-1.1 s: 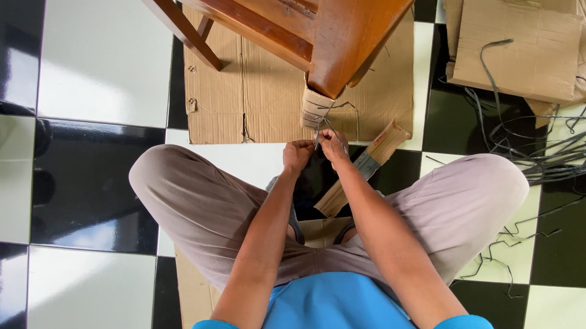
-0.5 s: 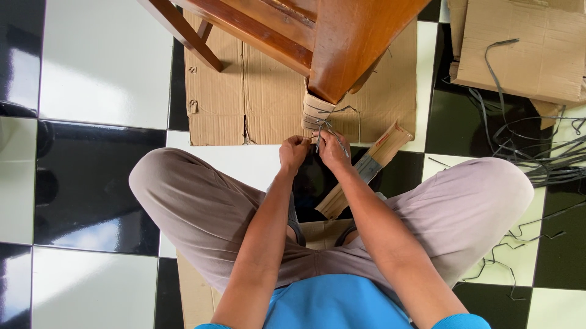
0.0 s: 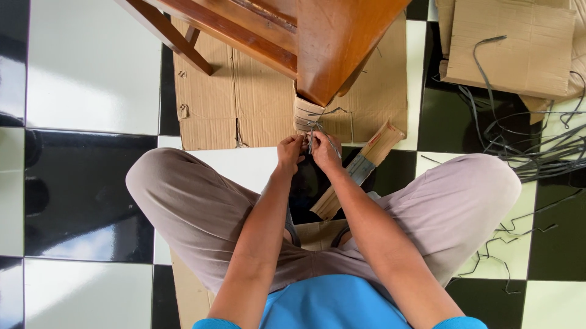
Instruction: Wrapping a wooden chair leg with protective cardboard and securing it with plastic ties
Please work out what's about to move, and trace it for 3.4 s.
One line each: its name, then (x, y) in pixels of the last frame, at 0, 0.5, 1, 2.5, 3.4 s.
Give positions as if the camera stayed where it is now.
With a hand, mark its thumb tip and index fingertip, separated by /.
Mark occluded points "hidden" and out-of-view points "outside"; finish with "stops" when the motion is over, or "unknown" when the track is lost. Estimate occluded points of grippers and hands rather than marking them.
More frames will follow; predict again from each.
left hand: (302, 136)/(304, 139) (301, 137)/(303, 140) (302, 136)/(304, 140) (294, 135)/(297, 137) (288, 137)/(290, 133)
right hand: (311, 135)/(310, 134) (312, 132)/(313, 135) (310, 136)/(307, 133) (322, 136)/(322, 132) (333, 148)/(336, 151)

